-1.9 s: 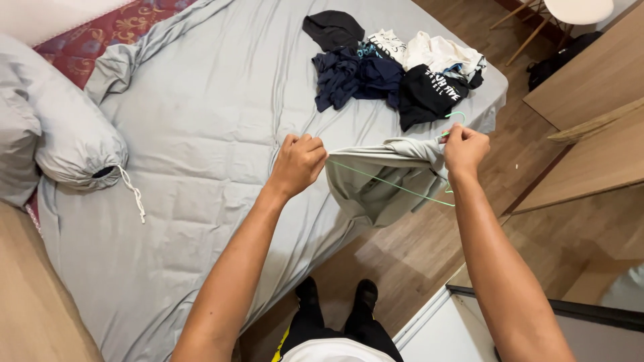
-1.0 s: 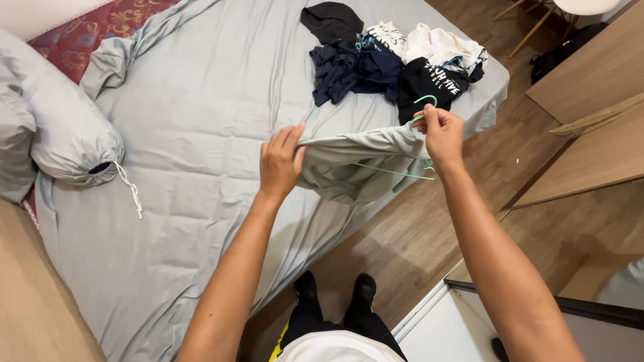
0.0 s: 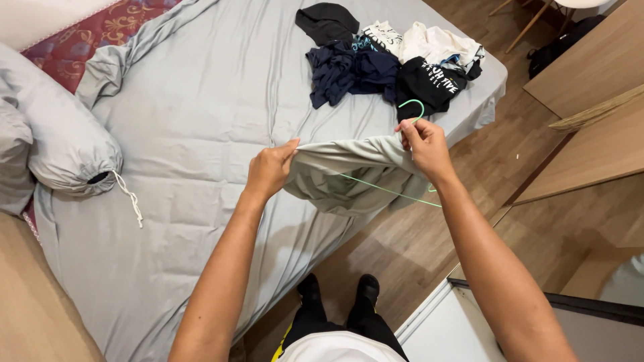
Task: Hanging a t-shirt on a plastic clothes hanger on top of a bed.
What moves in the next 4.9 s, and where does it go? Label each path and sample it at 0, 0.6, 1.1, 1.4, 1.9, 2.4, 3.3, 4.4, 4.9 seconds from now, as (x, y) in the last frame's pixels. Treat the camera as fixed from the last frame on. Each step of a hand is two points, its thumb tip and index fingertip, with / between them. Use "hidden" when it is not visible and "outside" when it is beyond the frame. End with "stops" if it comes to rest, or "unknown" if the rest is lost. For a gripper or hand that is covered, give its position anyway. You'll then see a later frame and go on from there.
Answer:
pale grey-green t-shirt: (354, 174) (360, 160) (352, 149) (355, 156) (356, 166) (365, 161) (366, 158) (373, 158) (373, 169)
green plastic clothes hanger: (399, 166) (400, 169) (402, 156) (401, 155) (408, 161) (408, 166) (423, 147) (434, 156) (429, 172)
left hand: (295, 152)/(299, 141) (306, 156)/(307, 141) (339, 172)/(334, 159) (305, 137)/(304, 131) (310, 136)/(307, 138) (326, 150)/(330, 147) (309, 141)/(308, 138) (323, 147)/(309, 126) (314, 134)/(313, 129)
right hand: (403, 123)/(397, 133) (417, 118)/(410, 126) (416, 109)/(406, 119) (410, 111)/(401, 123) (420, 114)/(410, 125) (424, 114)/(414, 124) (436, 108)/(426, 120) (451, 114)/(438, 125) (445, 121)/(435, 131)

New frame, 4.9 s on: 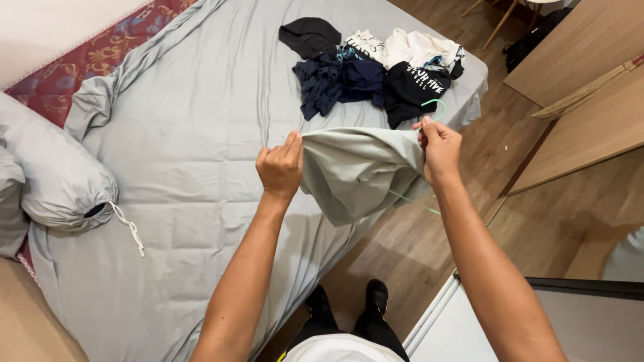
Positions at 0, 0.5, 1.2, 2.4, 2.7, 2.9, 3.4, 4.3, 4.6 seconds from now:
pale grey-green t-shirt: (360, 171) (356, 153) (367, 164) (347, 195) (342, 194) (339, 188) (318, 175) (325, 189) (318, 196)
green plastic clothes hanger: (415, 169) (405, 173) (397, 149) (371, 151) (360, 147) (354, 143) (305, 144) (333, 155) (338, 151)
left hand: (299, 141)/(297, 136) (343, 172)/(345, 156) (336, 149)/(330, 134) (366, 158)/(365, 157) (352, 154)/(355, 152) (346, 150)/(348, 147) (300, 146)/(301, 143) (324, 153)/(328, 152) (329, 155)/(333, 153)
right hand: (425, 118)/(416, 129) (419, 112)/(408, 122) (403, 117)/(395, 128) (385, 133)/(377, 140) (393, 158)/(392, 143) (396, 159)/(396, 151) (401, 157)/(403, 154) (369, 148)/(373, 140) (346, 152)/(351, 138)

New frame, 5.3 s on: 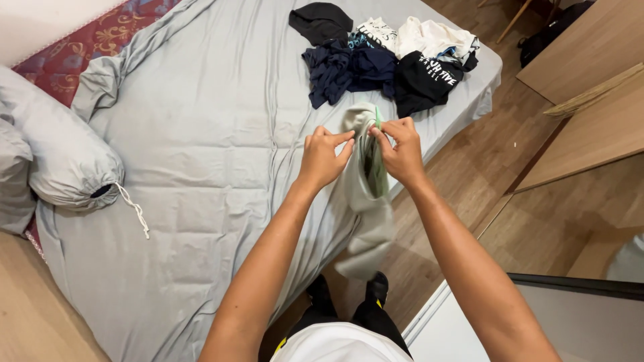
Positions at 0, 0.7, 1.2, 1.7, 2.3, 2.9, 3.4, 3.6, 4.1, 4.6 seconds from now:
pale grey-green t-shirt: (366, 189) (384, 175) (380, 172) (388, 171) (388, 175) (388, 180) (381, 175) (381, 173) (380, 176) (376, 186)
green plastic clothes hanger: (375, 144) (421, 157) (419, 160) (417, 150) (398, 156) (399, 152) (402, 149) (404, 148) (393, 150) (381, 152)
left hand: (352, 144)/(353, 135) (345, 150)/(343, 152) (345, 146)/(343, 143) (305, 136)/(305, 135) (383, 156)/(356, 143) (333, 150)/(330, 146) (340, 151)/(329, 145) (334, 150)/(328, 143) (332, 143)/(329, 146) (379, 149)/(377, 147)
right hand: (373, 130)/(371, 128) (427, 134)/(417, 134) (429, 128)/(419, 131) (425, 130)/(418, 136) (403, 132)/(399, 136) (405, 135)/(401, 138) (410, 130)/(404, 133) (412, 130)/(406, 133) (400, 133)/(396, 136) (379, 138)/(378, 137)

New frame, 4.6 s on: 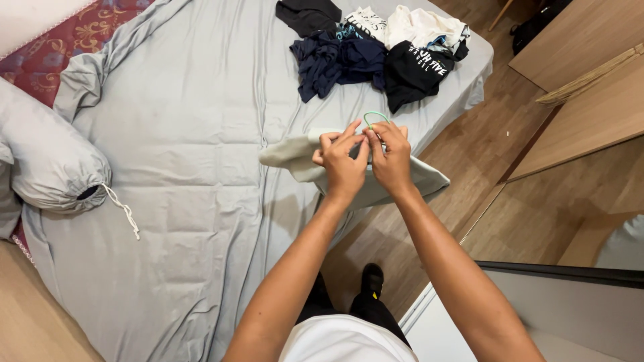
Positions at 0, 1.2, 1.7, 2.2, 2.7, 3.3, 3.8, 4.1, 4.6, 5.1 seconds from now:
pale grey-green t-shirt: (366, 181) (360, 164) (382, 173) (379, 170) (389, 189) (414, 191) (406, 175) (413, 182) (432, 184) (417, 185)
green plastic clothes hanger: (370, 146) (403, 148) (412, 150) (403, 152) (413, 165) (427, 161) (429, 146) (444, 150) (444, 152) (433, 152)
left hand: (369, 143)/(367, 141) (304, 162)/(291, 140) (284, 159)/(283, 151) (337, 164)/(332, 136) (358, 151)/(357, 142) (366, 148)/(358, 136) (340, 166)/(339, 159) (328, 174)/(328, 168) (370, 166)/(369, 158) (372, 166)/(366, 157)
right hand: (367, 132)/(366, 131) (407, 119)/(402, 121) (415, 123)/(412, 126) (413, 118)/(409, 120) (420, 134)/(415, 137) (432, 139)/(428, 141) (439, 121)/(432, 124) (453, 122)/(447, 124) (452, 126)/(447, 129) (438, 130)/(432, 133)

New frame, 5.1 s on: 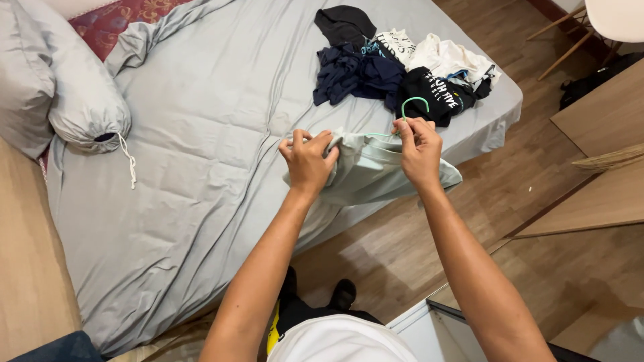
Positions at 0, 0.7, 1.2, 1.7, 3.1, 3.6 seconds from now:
pale grey-green t-shirt: (374, 173) (385, 171) (387, 175) (386, 178) (389, 178) (381, 178)
green plastic clothes hanger: (392, 143) (420, 138) (425, 135) (414, 145) (406, 146) (406, 137)
left hand: (337, 150)/(333, 139) (312, 154)/(309, 147) (316, 153)/(317, 143) (328, 145)/(329, 138) (393, 150)/(394, 146) (391, 152)/(390, 152)
right hand: (399, 122)/(394, 125) (432, 112)/(425, 114) (440, 112)/(435, 112) (423, 122)/(418, 126) (409, 128)/(404, 130) (397, 147)/(410, 140)

